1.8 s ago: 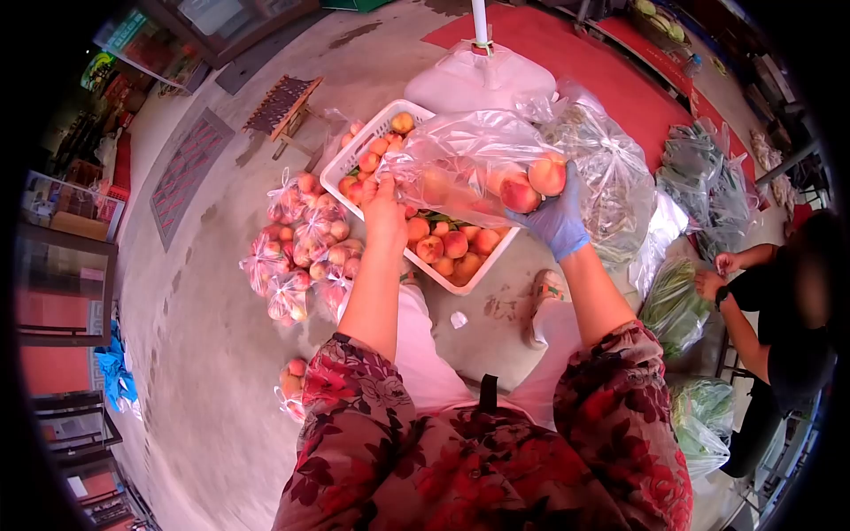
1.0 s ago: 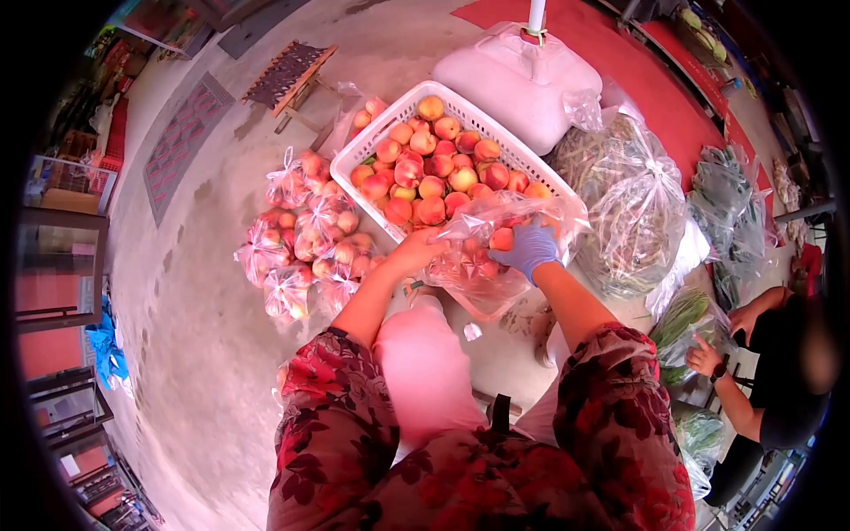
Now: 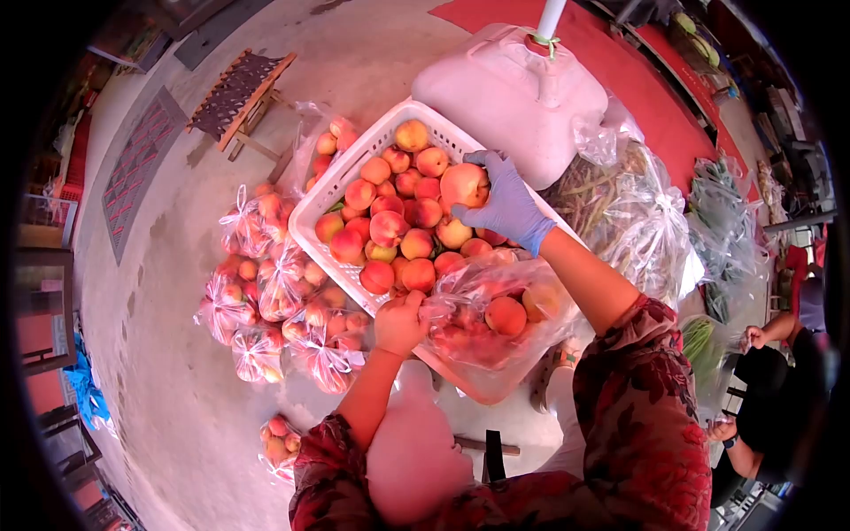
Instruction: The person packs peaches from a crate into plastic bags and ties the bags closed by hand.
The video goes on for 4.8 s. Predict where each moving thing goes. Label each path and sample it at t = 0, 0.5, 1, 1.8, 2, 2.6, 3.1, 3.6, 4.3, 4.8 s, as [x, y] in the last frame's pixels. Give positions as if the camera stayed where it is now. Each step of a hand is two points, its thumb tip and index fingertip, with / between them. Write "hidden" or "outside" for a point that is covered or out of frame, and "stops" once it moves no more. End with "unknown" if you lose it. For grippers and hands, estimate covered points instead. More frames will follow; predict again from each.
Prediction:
clear plastic bag: [494, 319] [499, 300] [493, 305] [487, 317] [487, 317] [484, 310] [468, 303] [496, 309] [504, 340] [451, 339]
orange peach: [464, 186] [678, 321] [638, 194] [647, 141] [648, 142] [648, 142] [648, 142] hidden hidden hidden
left hand: [424, 309]/[420, 300] [425, 305]/[417, 299] [422, 311]/[421, 296] [428, 310]/[423, 295] [427, 311]/[424, 295] [418, 314]/[420, 294] [413, 310]/[415, 295] [423, 310]/[422, 291] [393, 305]/[412, 306] [321, 333]/[327, 344]
right hand: [459, 207]/[472, 157] [663, 336]/[695, 299] [650, 184]/[639, 184] [638, 139]/[652, 132] [633, 145]/[637, 141] [674, 228]/[672, 219] [613, 316]/[625, 289] [652, 316]/[661, 294] [611, 311]/[603, 297] [597, 272]/[585, 260]

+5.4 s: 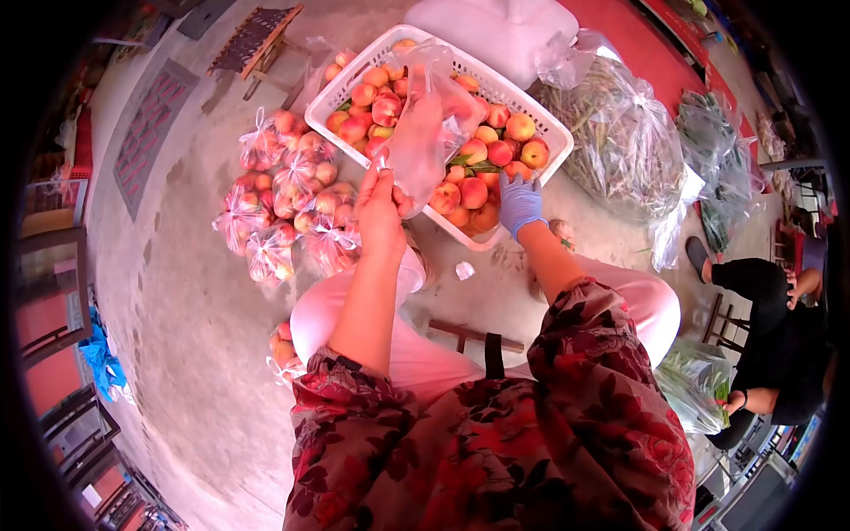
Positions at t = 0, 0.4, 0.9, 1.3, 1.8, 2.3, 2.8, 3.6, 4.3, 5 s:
clear plastic bag: [428, 126] [416, 120] [419, 116] [423, 115] [405, 115] [412, 143] [413, 138] [420, 137] [433, 139] [433, 136]
dark red peach: hidden [469, 215] [464, 209] [466, 204] [412, 103] [446, 161] [433, 154] [433, 152] [441, 151] hidden
pink-orange peach: hidden hidden hidden hidden [373, 117] [400, 117] [406, 116] [407, 112] [415, 112] hidden
left hand: [387, 171]/[387, 151] [373, 172]/[371, 151] [378, 172]/[377, 151] [383, 171]/[381, 151] [378, 173]/[371, 153] [373, 182]/[363, 157] [347, 168]/[337, 147] [372, 163]/[362, 141] [381, 161]/[374, 137] [391, 162]/[385, 138]
right hand: [503, 201]/[509, 175] [474, 233]/[465, 200] [464, 229]/[464, 196] [466, 224]/[463, 189] [435, 98]/[395, 96] [438, 177]/[451, 148] [486, 202]/[486, 195] [432, 201]/[449, 193] [438, 204]/[452, 187] [437, 129]/[435, 119]

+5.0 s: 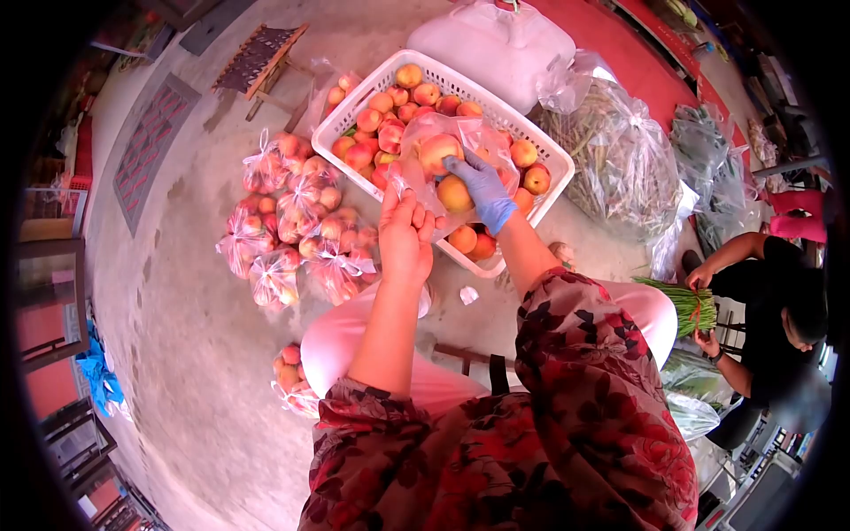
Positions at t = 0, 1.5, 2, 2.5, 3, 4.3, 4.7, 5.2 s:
clear plastic bag: [449, 169] [464, 162] [451, 173] [465, 158] [475, 158] [461, 164] stops
yellow peach: [454, 194] [474, 201] [473, 197] [471, 192] [478, 190] hidden hidden hidden
yellow-orange peach: hidden [523, 151] [470, 172] [445, 176] [449, 174] [439, 185] stops
left hand: [409, 194]/[401, 169] [427, 185]/[420, 161] [422, 189]/[414, 164] [424, 189]/[411, 163] [430, 184]/[420, 157] [418, 184]/[415, 163] [412, 193]/[410, 174] [414, 190]/[409, 168]
right hand: [449, 160]/[446, 149] [501, 183]/[525, 173] [474, 183]/[470, 163] [523, 146]/[532, 145] [535, 212]/[529, 192] [506, 229]/[507, 188] unknown

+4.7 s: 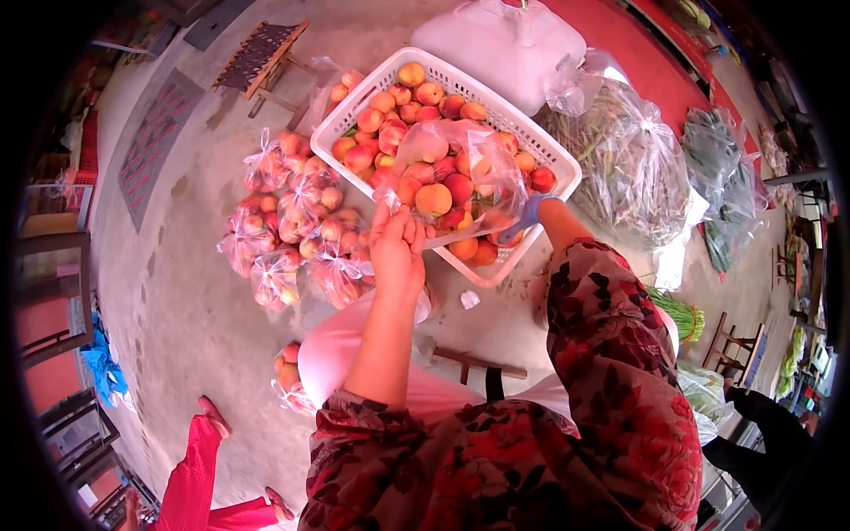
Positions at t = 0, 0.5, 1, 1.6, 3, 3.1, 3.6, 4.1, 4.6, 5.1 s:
clear plastic bag: [456, 179] [452, 181] [460, 178] [480, 167] [465, 178] [465, 178] [454, 159] [447, 178] [437, 176] [446, 175]
dark red peach: [457, 187] [455, 191] [470, 182] [487, 173] [469, 186] [468, 186] [460, 166] hidden hidden hidden
yellow-orange peach: [433, 200] [431, 203] [431, 204] [458, 183] [440, 195] [440, 196] [435, 179] [430, 189] [425, 199] [432, 197]
orange peach: hidden [538, 173] [420, 171] [469, 150] [452, 162] [450, 162] [444, 145] [436, 163] [434, 167] [442, 164]
red-orange peach: hidden hidden [543, 178] [543, 178] [543, 178] [538, 179] [504, 182] [445, 190] [391, 195] [399, 194]
left hand: [404, 207]/[403, 187] [406, 204]/[401, 180] [393, 199]/[393, 171] [428, 191]/[417, 162] [421, 210]/[406, 174] [421, 215]/[405, 177] [416, 200]/[399, 167] [407, 215]/[394, 180] [379, 211]/[379, 181] [382, 210]/[384, 179]

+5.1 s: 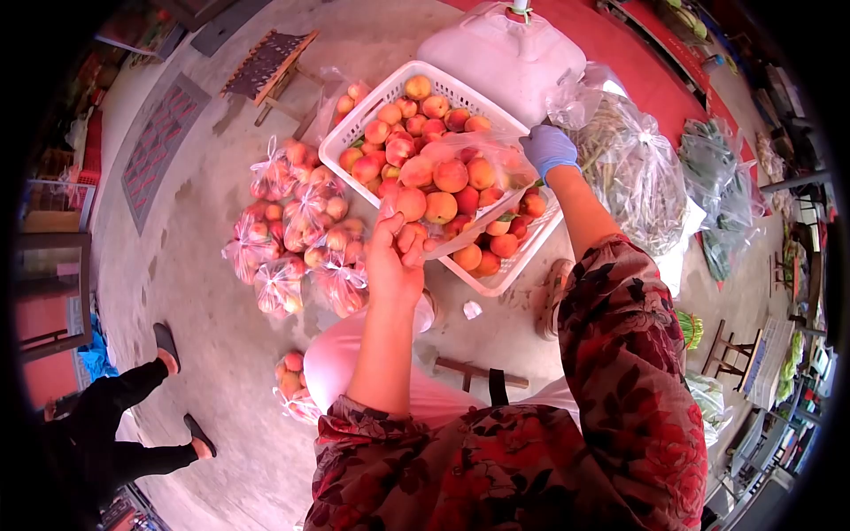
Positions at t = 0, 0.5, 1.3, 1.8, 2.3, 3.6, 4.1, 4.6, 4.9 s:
clear plastic bag: [454, 186] [478, 181] [467, 188] [451, 170] [451, 170] [440, 184] [444, 192] stops
yellow-orange peach: [440, 207] [463, 201] [434, 190] [421, 173] [421, 172] [408, 188] stops
orange peach: hidden hidden hidden hidden hidden [462, 238] [463, 236] [436, 191] hidden
left hand: [396, 217]/[396, 188] [341, 139]/[362, 124] [373, 151]/[378, 139] [336, 140]/[337, 136] [364, 151]/[377, 136] [376, 159]/[385, 149] [376, 157]/[382, 147] [386, 162]/[391, 148] [378, 163]/[385, 150]
right hand: [524, 140]/[534, 119] [588, 44]/[590, 58] [543, 192]/[544, 185] [471, 235]/[483, 198] [468, 227]/[479, 200] [467, 190]/[467, 170] [452, 244]/[470, 237] [436, 203]/[453, 176] [514, 216]/[533, 208]

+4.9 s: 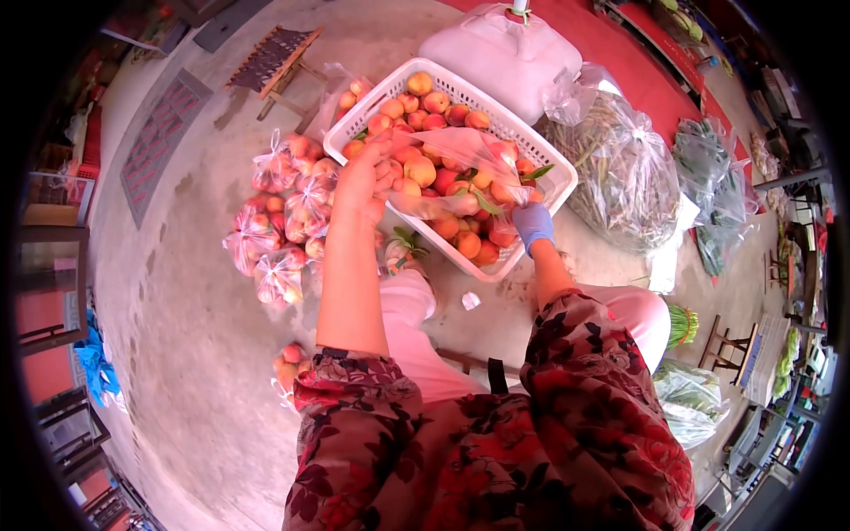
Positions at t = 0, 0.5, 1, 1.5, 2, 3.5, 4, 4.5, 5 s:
clear plastic bag: [452, 173] [464, 158] [490, 147] [453, 142] [440, 138] [428, 138] [413, 139] [440, 142] [600, 253]
yellow-orange peach: [418, 171] [437, 161] [466, 151] [428, 145] [408, 143] [398, 142] [395, 140] [401, 146] [572, 258]
red-orange peach: hidden hidden hidden hidden [439, 203] [465, 154] [417, 121] [437, 128] [599, 215]
left hand: [388, 144]/[394, 134] [352, 110]/[368, 104] [340, 90]/[363, 78] [353, 107]/[367, 99] [350, 114]/[361, 107] [350, 116]/[365, 106] [353, 117]/[366, 109] [363, 111]/[372, 105] [416, 130]/[461, 82]
right hand: [513, 203]/[531, 197] [586, 105]/[557, 99] [593, 88]/[573, 68] [527, 105]/[530, 92] [427, 213]/[456, 196] [463, 123]/[456, 132] [421, 124]/[431, 94] [534, 102]/[516, 106] [768, 237]/[729, 182]

